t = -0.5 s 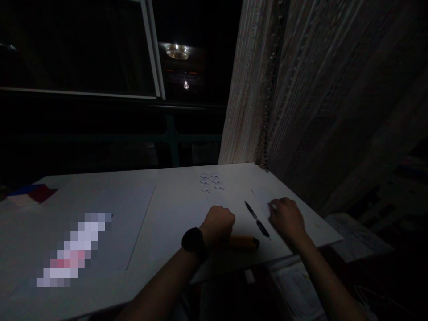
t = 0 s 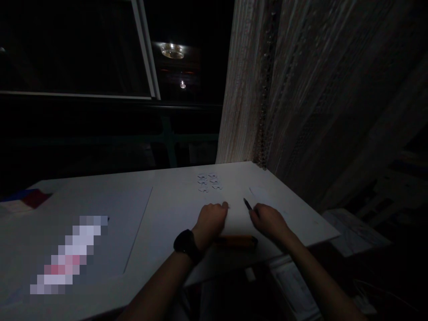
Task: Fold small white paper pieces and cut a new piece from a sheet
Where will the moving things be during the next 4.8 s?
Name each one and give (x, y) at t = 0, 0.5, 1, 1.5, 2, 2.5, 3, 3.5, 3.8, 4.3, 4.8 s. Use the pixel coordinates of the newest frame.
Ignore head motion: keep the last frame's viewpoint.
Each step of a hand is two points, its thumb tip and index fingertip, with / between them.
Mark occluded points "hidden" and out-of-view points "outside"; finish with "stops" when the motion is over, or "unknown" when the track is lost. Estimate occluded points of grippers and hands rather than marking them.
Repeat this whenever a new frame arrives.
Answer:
yellow utility knife: (231, 242) (231, 242) (231, 242) (231, 242) (231, 242) (231, 242) (224, 243) (223, 243) (221, 243) (218, 243) (213, 244)
black pen: (251, 210) (273, 202) (283, 197) (281, 190) (269, 199) (268, 206) stops
small white paper piece: (234, 214) (235, 189) (269, 200) (270, 201) (266, 202) stops
left hand: (221, 215)/(224, 211) (234, 188)/(237, 182) (262, 189)/(262, 182) (265, 196)/(264, 187) (258, 190)/(259, 181) (215, 198)/(221, 192) (188, 235)/(193, 217) (191, 237)/(198, 221) stops
right hand: (252, 212)/(256, 215) (271, 195)/(272, 201) (284, 195)/(281, 202) (279, 192)/(281, 198) (268, 200)/(273, 205) (240, 234)/(236, 224) (232, 246)/(227, 240) (230, 246)/(224, 239) (225, 248)/(220, 238) (218, 249)/(215, 239) (221, 246)/(216, 240)

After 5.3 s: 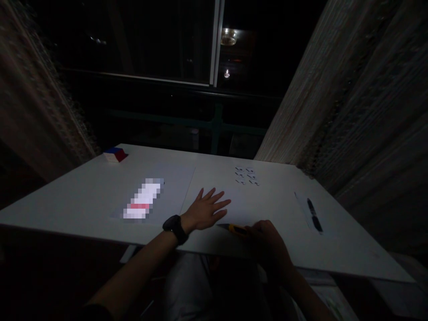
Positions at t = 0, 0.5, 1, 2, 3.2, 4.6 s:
yellow utility knife: (241, 231) (238, 231) (233, 233) (220, 236) (283, 200) (292, 209)
right hand: (249, 236)/(245, 229) (243, 238)/(243, 234) (242, 240)/(240, 236) (228, 246)/(225, 237) (284, 206)/(291, 212) (239, 186)/(236, 197)

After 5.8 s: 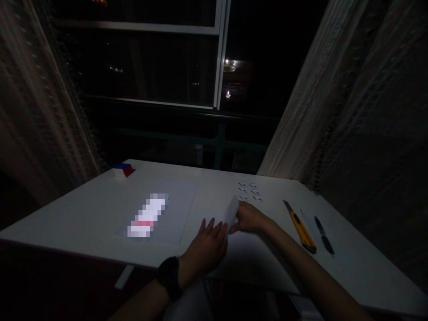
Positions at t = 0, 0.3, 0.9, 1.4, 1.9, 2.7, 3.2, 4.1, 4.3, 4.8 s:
white paper sheet: (214, 227) (214, 227) (214, 227) (214, 227) (214, 227) (214, 227) (214, 227) (247, 205) (249, 196) (251, 202)
white paper offcut: (231, 212) (232, 212) (223, 142) (193, 187) (187, 195) (175, 207) (177, 214) (172, 213) stops
smartphone with lit screen: (148, 215) (148, 215) (148, 215) (148, 215) (151, 214) (152, 209) (162, 209) stops
left hand: (226, 244)/(229, 228) (225, 242)/(229, 226) (231, 250)/(234, 233) (217, 246)/(223, 227) (165, 214)/(149, 203) (163, 206)/(149, 203) (171, 208)/(159, 202) (224, 187)/(221, 188) (221, 182)/(217, 182) (214, 184)/(211, 184)
right hand: (232, 232)/(229, 216) (238, 220)/(237, 214) (241, 150)/(241, 147) (206, 192)/(208, 187) (202, 197)/(205, 186) (186, 207)/(182, 205) (184, 214)/(183, 205) (247, 199)/(242, 197) (257, 208)/(250, 205) (265, 212)/(255, 202)

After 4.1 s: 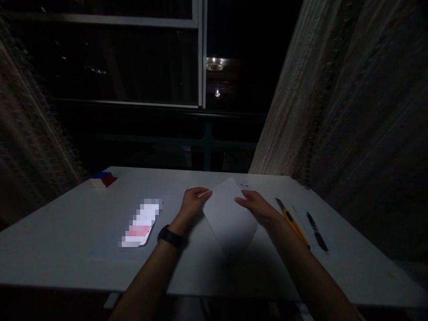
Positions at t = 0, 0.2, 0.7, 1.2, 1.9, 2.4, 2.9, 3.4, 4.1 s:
white paper sheet: (230, 217) (234, 205) (237, 212) (246, 232) (251, 221) (254, 224) (255, 224) (253, 221) (241, 215)
left hand: (213, 191)/(211, 192) (209, 185)/(207, 185) (202, 188)/(200, 188) (213, 200)/(213, 202) (221, 206)/(221, 208) (214, 199)/(214, 204) (213, 204)/(214, 196) (211, 202)/(213, 196) (204, 187)/(205, 185)
right hand: (238, 202)/(233, 200) (248, 210)/(241, 208) (257, 214)/(247, 204) (251, 212)/(247, 206) (249, 197)/(251, 200) (255, 209)/(247, 204) (260, 210)/(249, 193) (259, 214)/(246, 200) (249, 205)/(242, 197)

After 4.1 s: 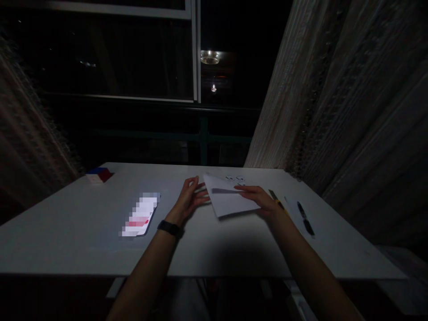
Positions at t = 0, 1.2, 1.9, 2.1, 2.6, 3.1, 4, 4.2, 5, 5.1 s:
white paper sheet: (229, 197) (219, 194) (220, 196) (221, 197) (218, 192) (215, 190) (223, 181) (231, 170) (228, 177) (229, 176)
left hand: (199, 179)/(201, 178) (212, 189)/(214, 181) (213, 191)/(216, 181) (215, 192)/(217, 181) (209, 187)/(209, 178) (206, 186)/(206, 178) (217, 176)/(218, 166) (227, 165)/(228, 154) (229, 161)/(234, 153) (229, 162)/(235, 153)
right hand: (242, 196)/(235, 189) (217, 181)/(221, 176) (222, 179)/(227, 173) (221, 178)/(227, 173) (214, 170)/(220, 165) (211, 165)/(212, 167) (220, 159)/(221, 163) (229, 151)/(229, 154) (236, 148)/(238, 151) (237, 147)/(239, 151)

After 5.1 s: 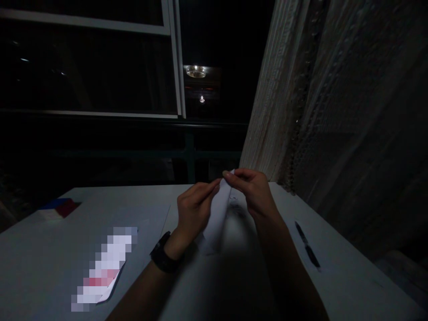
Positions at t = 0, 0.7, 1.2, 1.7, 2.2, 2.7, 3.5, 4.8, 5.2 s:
left hand: (218, 192)/(223, 181) (219, 193)/(224, 182) (219, 190)/(223, 182) (221, 192)/(221, 181) (221, 192)/(221, 183) (220, 191)/(220, 183) (220, 193)/(223, 185) (216, 189)/(217, 181) (212, 188)/(212, 179)

